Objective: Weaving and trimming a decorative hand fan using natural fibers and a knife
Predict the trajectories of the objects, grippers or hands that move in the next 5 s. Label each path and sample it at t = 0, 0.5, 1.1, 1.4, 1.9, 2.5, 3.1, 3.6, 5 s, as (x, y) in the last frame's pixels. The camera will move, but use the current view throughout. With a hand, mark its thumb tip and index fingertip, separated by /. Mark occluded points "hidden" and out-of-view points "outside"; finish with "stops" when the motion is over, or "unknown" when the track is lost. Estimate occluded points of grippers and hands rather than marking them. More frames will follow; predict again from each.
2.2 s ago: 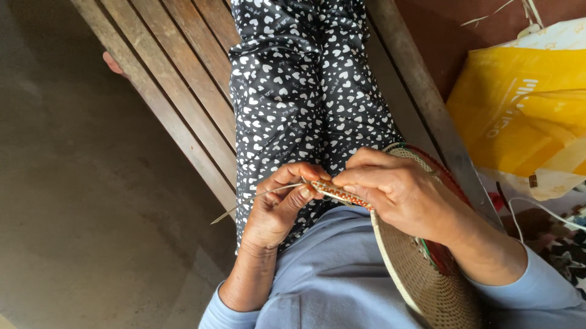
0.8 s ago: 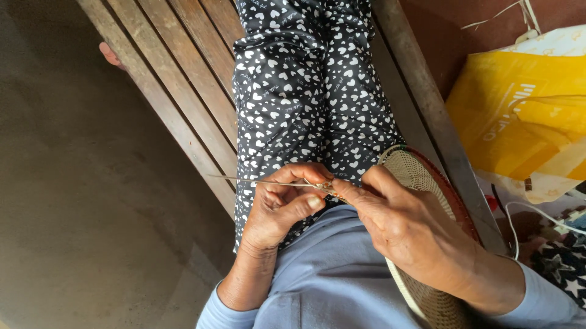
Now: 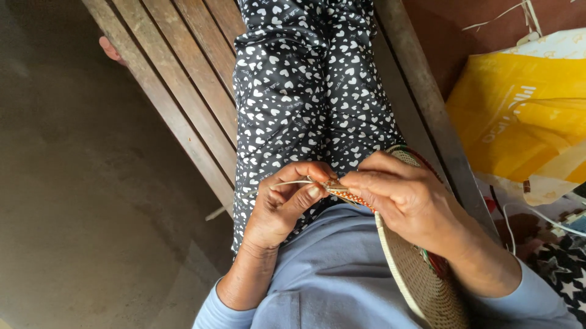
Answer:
round woven hand fan: (417, 260) (417, 270) (418, 185) (418, 187) (412, 260) (413, 265) (413, 262) (420, 269) (411, 272)
pale fiber weaving strand: (275, 186) (273, 177) (265, 204) (267, 199) (281, 183) (316, 186) (289, 180) (311, 178) (282, 151)
left hand: (320, 189)/(326, 180) (327, 203)/(329, 176) (332, 198)/(324, 184) (331, 199)/(323, 183) (319, 194)/(323, 181) (307, 195)/(306, 185) (258, 184)/(263, 168) (314, 192)/(319, 192) (291, 176)/(295, 177)
right hand: (360, 188)/(340, 178) (361, 193)/(341, 179) (351, 206)/(338, 187) (357, 208)/(335, 188) (342, 190)/(337, 187) (340, 190)/(332, 188) (339, 188)/(334, 185) (331, 216)/(318, 202) (337, 194)/(321, 179)

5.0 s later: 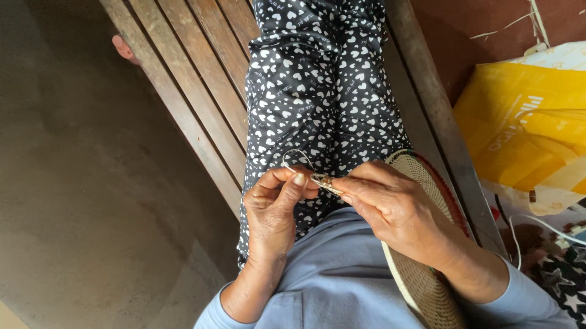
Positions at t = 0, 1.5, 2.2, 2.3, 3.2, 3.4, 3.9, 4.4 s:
round woven hand fan: (419, 274) (422, 270) (421, 267) (421, 264) (315, 227) (268, 242) (293, 268) outside
pale fiber weaving strand: (293, 152) (296, 151) (310, 148) (312, 149) (183, 46) (220, 67) (290, 171) (307, 213)
left hand: (302, 177)/(305, 178) (304, 175)/(306, 180) (311, 176)/(312, 172) (317, 177)/(320, 174) unknown
right hand: (347, 195)/(331, 180) (357, 195)/(328, 181) (365, 194)/(334, 177) (366, 193)/(338, 176) (302, 118)/(305, 129) (288, 158)/(297, 169) (320, 213)/(317, 196) (342, 285)/(350, 272)

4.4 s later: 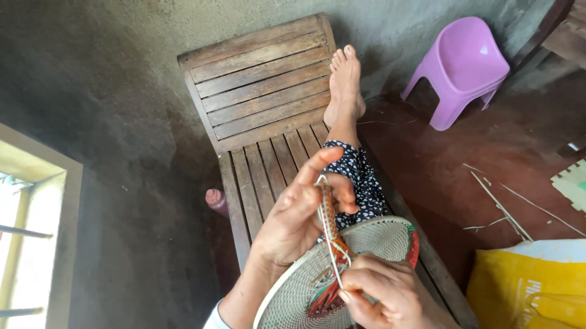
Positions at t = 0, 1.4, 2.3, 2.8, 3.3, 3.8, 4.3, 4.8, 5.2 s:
pale fiber weaving strand: (331, 251) (306, 257) (316, 263) (320, 266) (318, 233) (322, 220) (319, 218) (282, 221) (278, 221)
left hand: (313, 195)/(341, 155) (326, 223)/(331, 201) (335, 227)/(337, 202) (333, 227)/(334, 202) (316, 283)/(320, 271) (320, 228)/(313, 239) (319, 223)/(307, 211) (308, 218)/(302, 216) (299, 217)/(292, 215)
right hand: (345, 288)/(351, 293) (352, 212)/(330, 199) (360, 214)/(337, 202) (336, 221)/(334, 212) (340, 207)/(339, 203) (342, 213)/(330, 205) (334, 217)/(329, 207) (333, 212)/(336, 207) (330, 210)/(332, 206)

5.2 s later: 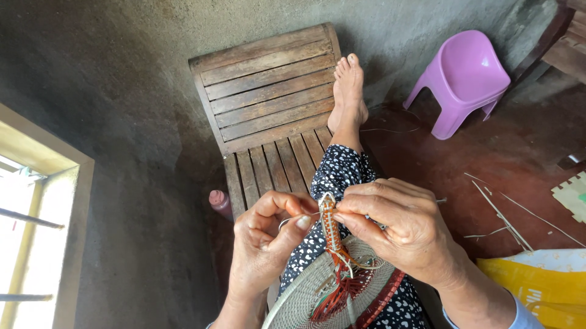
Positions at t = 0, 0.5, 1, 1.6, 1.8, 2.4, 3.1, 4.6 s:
round woven hand fan: (344, 281) (343, 280) (343, 279) (342, 272) (342, 270) (342, 270) (341, 269) (366, 282)
pale fiber weaving strand: (287, 220) (287, 221) (289, 221) (298, 212) (298, 211) (342, 185) (340, 213) (288, 217)
left hand: (308, 218)/(301, 215) (309, 217)/(301, 217) (313, 217)/(305, 220) (328, 214)/(316, 203) (336, 226)/(313, 183) (325, 215)/(323, 190) (319, 188)/(328, 174) (350, 209)/(365, 181)
right hand: (339, 211)/(341, 207) (337, 209)/(342, 207) (336, 209)/(345, 209) (341, 202)/(335, 199) (344, 198)/(340, 202) (369, 173)/(368, 183) (383, 261)/(379, 262) (388, 207)/(369, 195)

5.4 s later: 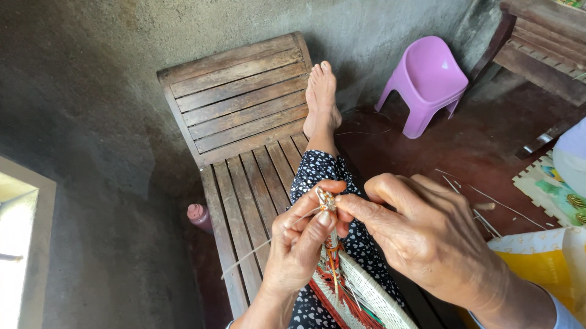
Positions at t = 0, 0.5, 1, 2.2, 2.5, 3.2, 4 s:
round woven hand fan: (342, 285) (345, 290) (355, 290) (355, 289) stops
pale fiber weaving strand: (267, 242) (275, 259) (312, 263) (280, 204) (321, 254) (320, 255) (332, 245)
thin pointed weaving tool: (482, 207) (491, 203) (500, 200) (475, 187) (494, 201) (490, 202) (487, 194)
left hand: (331, 215)/(341, 187) (339, 220)/(351, 192) (349, 221)/(350, 186) (346, 217)/(347, 183) (345, 213)/(344, 179) stops
right hand: (363, 204)/(341, 206) (365, 198)/(353, 211) (378, 205)/(353, 197) (364, 200)/(347, 198) (376, 206)/(344, 191) (370, 205)/(341, 192) (370, 201)/(339, 188)

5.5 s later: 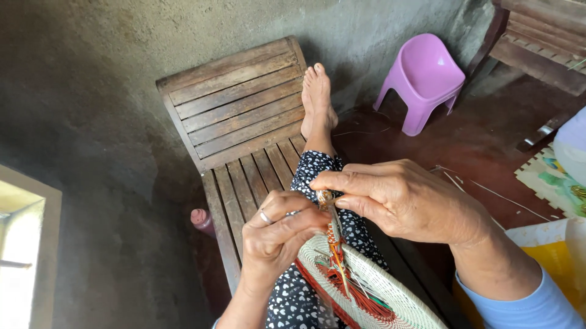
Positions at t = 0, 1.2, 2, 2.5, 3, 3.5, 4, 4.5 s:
pale fiber weaving strand: (307, 211) (297, 212) (296, 213) (295, 213) (294, 213) (274, 221) (274, 216) (277, 208)
left hand: (321, 231)/(326, 215) (298, 225)/(291, 230) (298, 225)/(292, 228) (292, 225)/(285, 232) (293, 226)/(286, 233) (295, 220)/(292, 223) (298, 215)/(293, 217) (302, 209)/(294, 205)
right hand: (341, 203)/(314, 178) (327, 212)/(310, 195) (327, 212)/(310, 194) (324, 215)/(308, 190) (324, 214)/(308, 194) (325, 214)/(306, 189) (322, 212)/(304, 190) (317, 216)/(306, 176)

